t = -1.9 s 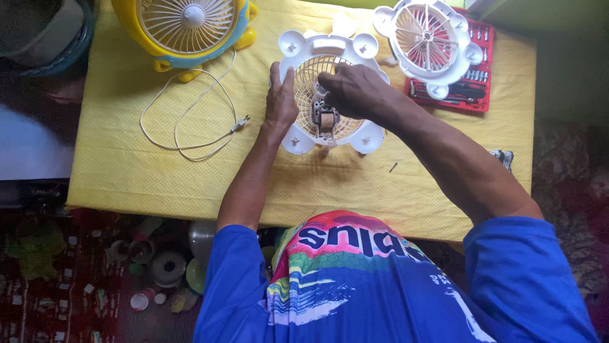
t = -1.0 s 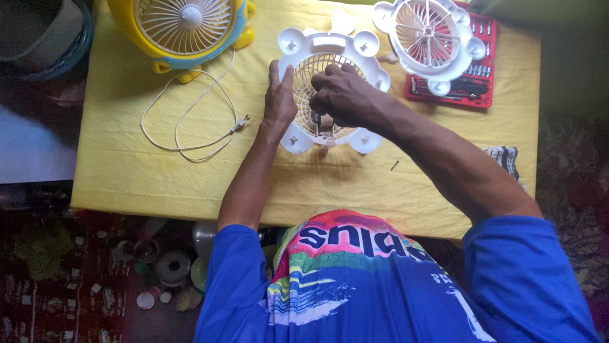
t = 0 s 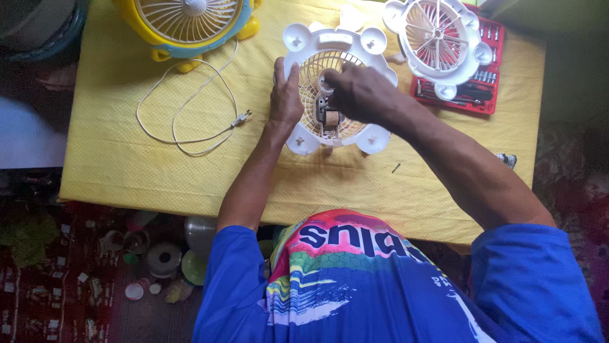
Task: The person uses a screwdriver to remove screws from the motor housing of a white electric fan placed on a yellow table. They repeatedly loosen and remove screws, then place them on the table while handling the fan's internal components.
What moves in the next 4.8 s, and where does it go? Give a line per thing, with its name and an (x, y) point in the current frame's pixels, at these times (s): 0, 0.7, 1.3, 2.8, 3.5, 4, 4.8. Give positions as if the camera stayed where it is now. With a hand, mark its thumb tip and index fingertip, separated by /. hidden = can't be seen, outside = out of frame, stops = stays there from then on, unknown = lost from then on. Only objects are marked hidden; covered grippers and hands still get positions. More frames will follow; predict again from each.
right hand: (327, 99)/(330, 83) (328, 94)/(330, 89) (321, 85)/(338, 64) (335, 94)/(334, 70) (336, 86)/(337, 57) (330, 93)/(328, 81) (333, 91)/(329, 68)

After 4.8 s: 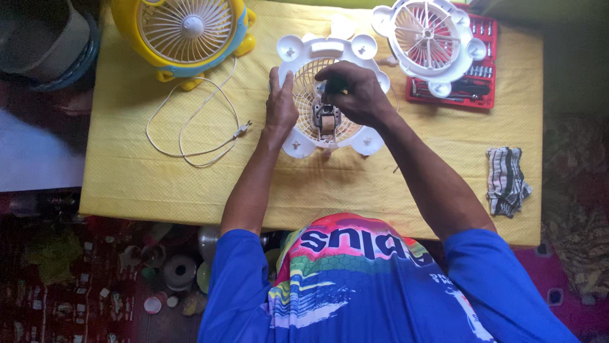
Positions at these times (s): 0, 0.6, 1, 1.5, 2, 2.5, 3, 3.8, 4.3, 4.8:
green and black screwdriver: (333, 88) (333, 92) (331, 89) (328, 89) (325, 90) (330, 91) (326, 98) hidden hidden hidden
right hand: (323, 99)/(318, 78) (323, 98)/(316, 81) (321, 100)/(318, 75) (317, 98)/(312, 75) (312, 102)/(317, 79) (322, 95)/(316, 80) (319, 101)/(318, 98) (318, 92)/(326, 86) (324, 80)/(340, 73) (314, 104)/(309, 99)

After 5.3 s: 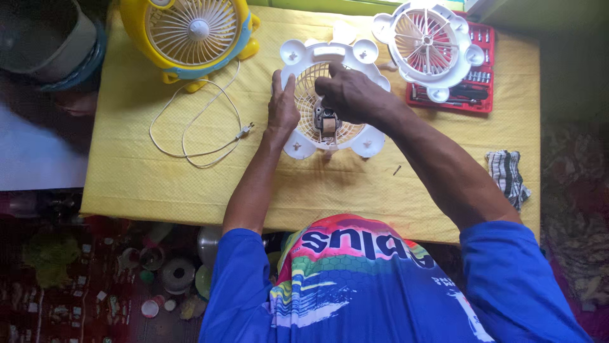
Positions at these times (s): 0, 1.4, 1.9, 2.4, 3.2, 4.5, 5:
left hand: (288, 105)/(291, 75) (287, 104)/(289, 74) (286, 102)/(289, 74) (286, 103)/(289, 74) (285, 106)/(291, 81) (308, 111)/(315, 81) (305, 115)/(315, 83)
right hand: (320, 102)/(324, 93) (322, 96)/(317, 74) (322, 96)/(317, 77) (323, 97)/(318, 77) (319, 96)/(321, 71) (318, 108)/(320, 79) (320, 100)/(324, 78)

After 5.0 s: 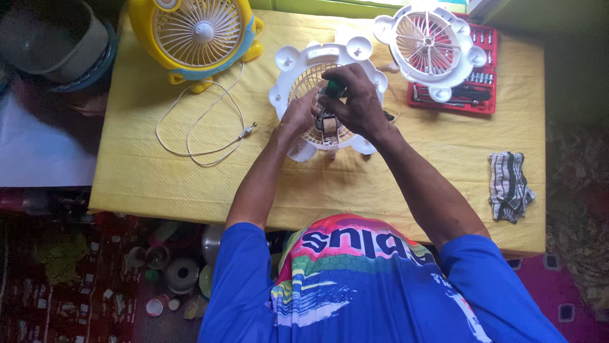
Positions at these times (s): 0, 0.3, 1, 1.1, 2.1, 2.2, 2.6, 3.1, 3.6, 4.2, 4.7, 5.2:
green and black screwdriver: (333, 91) (331, 91) (334, 91) (336, 92) (393, 96) (408, 97) (454, 130) (443, 140) (411, 146) (388, 147) (377, 154) (383, 163)
small metal fan motor: (327, 122) (327, 122) (327, 122) (327, 122) (327, 122) (327, 122) (327, 122) (327, 122) (327, 122) (327, 122) (316, 114) (318, 115)
left hand: (311, 114)/(321, 83) (310, 113)/(320, 85) (310, 114)/(321, 83) (309, 114)/(320, 84) (334, 113)/(336, 87) (347, 118)/(349, 91) (391, 150)/(403, 129) (386, 154)/(392, 136) (381, 166)/(381, 158) (311, 121)/(311, 107) (315, 129)/(315, 112) (317, 127)/(312, 104)
right hand: (323, 99)/(327, 77) (325, 108)/(327, 79) (329, 99)/(329, 73) (330, 100)/(329, 76) (399, 94)/(417, 71) (417, 93)/(436, 73) (468, 116)/(483, 104) (457, 124)/(468, 117) (428, 121)/(432, 120) (398, 122)/(405, 123) (383, 128)/(398, 133) (376, 98)/(373, 95)

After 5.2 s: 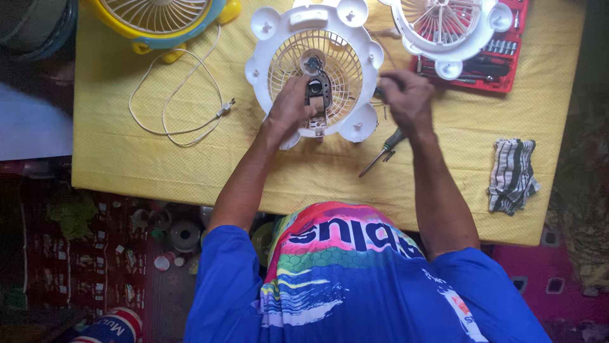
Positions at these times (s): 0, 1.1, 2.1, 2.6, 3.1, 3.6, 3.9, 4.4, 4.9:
white fan housing with rear grille: (314, 75) (314, 75) (318, 80) (315, 80) (320, 84) (324, 83) stops
left hand: (316, 110)/(311, 81) (304, 96)/(300, 68) (320, 124)/(315, 102) (317, 119)/(319, 106) (324, 124)/(321, 104) (338, 114)/(325, 104) (333, 113)/(322, 103) (325, 106)/(322, 100) (320, 101)/(314, 95)
right hand: (386, 81)/(383, 74) (324, 118)/(320, 102) (353, 85)/(347, 80) (349, 95)/(344, 91) (366, 89)/(364, 82) (373, 88)/(367, 85) (375, 87)/(370, 88) (374, 86)/(370, 87) (370, 88)/(366, 85)

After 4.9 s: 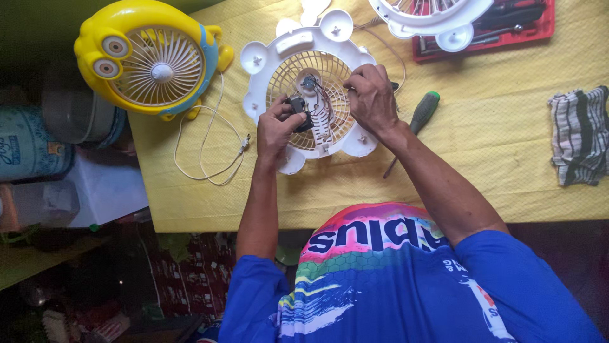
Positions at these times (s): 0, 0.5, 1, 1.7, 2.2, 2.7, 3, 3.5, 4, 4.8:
small metal fan motor: (298, 113) (289, 112) (292, 115) (312, 109) (317, 104) (314, 107) (316, 106) (315, 111) (310, 117) (316, 116)
left hand: (301, 116)/(300, 109) (297, 115)/(287, 106) (300, 116)/(292, 108) (322, 119)/(311, 111) (329, 114)/(318, 107) (325, 116)/(312, 102) (300, 112)/(301, 92) (305, 110)/(303, 92) (305, 108)/(304, 100) (299, 112)/(300, 102)
right hand: (351, 87)/(346, 85) (348, 88)/(345, 86) (345, 92)/(343, 89) (342, 94)/(341, 89) (341, 95)/(338, 89) (349, 93)/(346, 85) (371, 86)/(370, 79) (403, 96)/(408, 89) (408, 113)/(420, 99) (415, 107)/(444, 69)

